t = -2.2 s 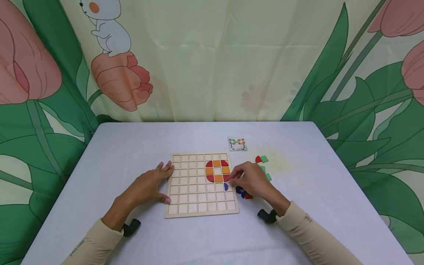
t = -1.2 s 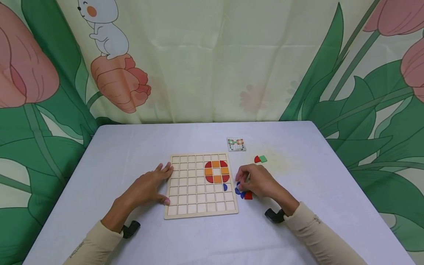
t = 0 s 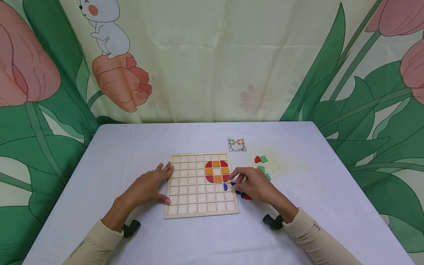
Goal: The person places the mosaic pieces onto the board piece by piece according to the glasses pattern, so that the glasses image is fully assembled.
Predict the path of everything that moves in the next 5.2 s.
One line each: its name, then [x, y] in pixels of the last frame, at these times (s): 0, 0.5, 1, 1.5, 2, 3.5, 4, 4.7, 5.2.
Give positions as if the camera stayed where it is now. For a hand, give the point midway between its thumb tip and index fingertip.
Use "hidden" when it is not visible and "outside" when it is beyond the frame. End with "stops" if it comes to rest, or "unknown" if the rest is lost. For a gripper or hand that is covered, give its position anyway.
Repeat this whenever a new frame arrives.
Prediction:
blue semicircle tile: [233, 184] [230, 194] [227, 197] stops
blue semicircle tile: [238, 192] [238, 192] [238, 192] [238, 192] [238, 191] [230, 185] [225, 198] [222, 208] [223, 208]
right hand: [234, 186] [231, 194] [228, 197] [237, 188] [239, 194] [230, 187] [227, 198] [223, 209] [225, 206]

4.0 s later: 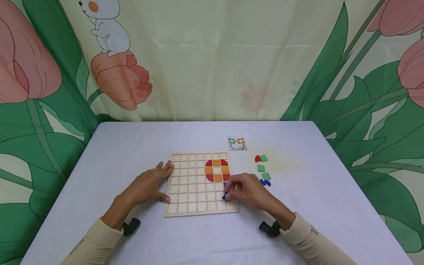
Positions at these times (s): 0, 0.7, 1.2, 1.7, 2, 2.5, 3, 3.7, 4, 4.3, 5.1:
blue semicircle tile: [225, 197] [222, 206] stops
green square tile: hidden [254, 177] [254, 177] [254, 177] [254, 177] [254, 177] [250, 181] [230, 174] [218, 173] [208, 171] [202, 170]
right hand: [227, 197] [223, 207] [225, 204] [240, 185] [248, 180] [255, 178] [251, 179] [231, 172] [218, 171] [209, 169] [203, 168]

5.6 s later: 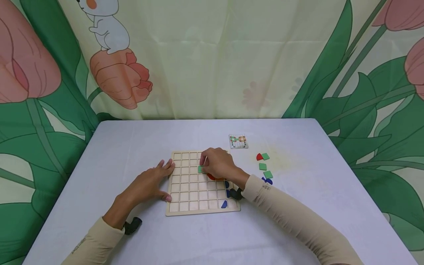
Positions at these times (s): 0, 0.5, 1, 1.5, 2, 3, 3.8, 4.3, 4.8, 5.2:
green square tile: [263, 166] [263, 166] [263, 166] [263, 166] [263, 166] [263, 166] [259, 167] [239, 169] [215, 169] [202, 168]
right hand: [203, 169] [216, 166] [234, 162] [254, 157] [261, 157] [256, 161] [258, 167] [241, 168] [218, 167] [203, 168]

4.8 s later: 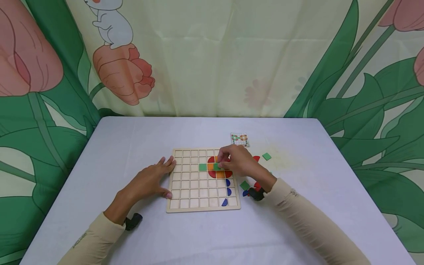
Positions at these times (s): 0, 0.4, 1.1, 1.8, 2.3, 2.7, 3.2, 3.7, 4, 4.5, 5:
green square tile: [217, 167] [204, 166] [194, 167] stops
red quarter-circle tile: [256, 158] [256, 158] [256, 158] [256, 158] [256, 158] [255, 158] [255, 158] [247, 158] [235, 156] [215, 157] [199, 160]
right hand: [220, 165] [205, 166] [197, 166] [210, 162] [240, 155] [254, 157] [258, 160] [250, 158] [237, 156] [217, 156] [202, 159]

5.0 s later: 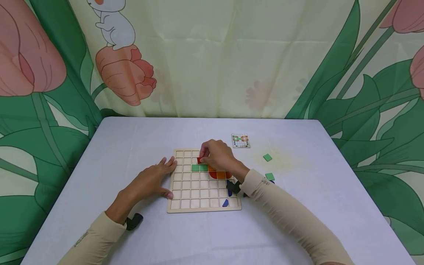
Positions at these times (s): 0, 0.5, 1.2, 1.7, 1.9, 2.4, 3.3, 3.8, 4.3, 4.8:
green square tile: [268, 158] [268, 158] [268, 158] [268, 158] [268, 158] [267, 157] [267, 157] [258, 160] [239, 157] [217, 156]
right hand: [203, 159] [197, 159] [198, 160] [218, 156] [229, 155] [256, 154] [269, 157] [262, 159] [243, 155] [221, 155]

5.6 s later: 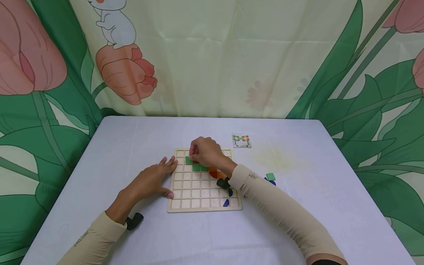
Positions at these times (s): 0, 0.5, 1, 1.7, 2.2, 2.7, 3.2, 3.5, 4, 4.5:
red quarter-circle tile: [260, 185] [260, 185] [260, 185] [260, 185] [260, 185] [260, 185] [258, 183] [257, 182] [244, 175] [225, 169]
right hand: [192, 158] [190, 158] [193, 162] [223, 163] [247, 169] [259, 183] [260, 184] [260, 183] [246, 176] [228, 168]

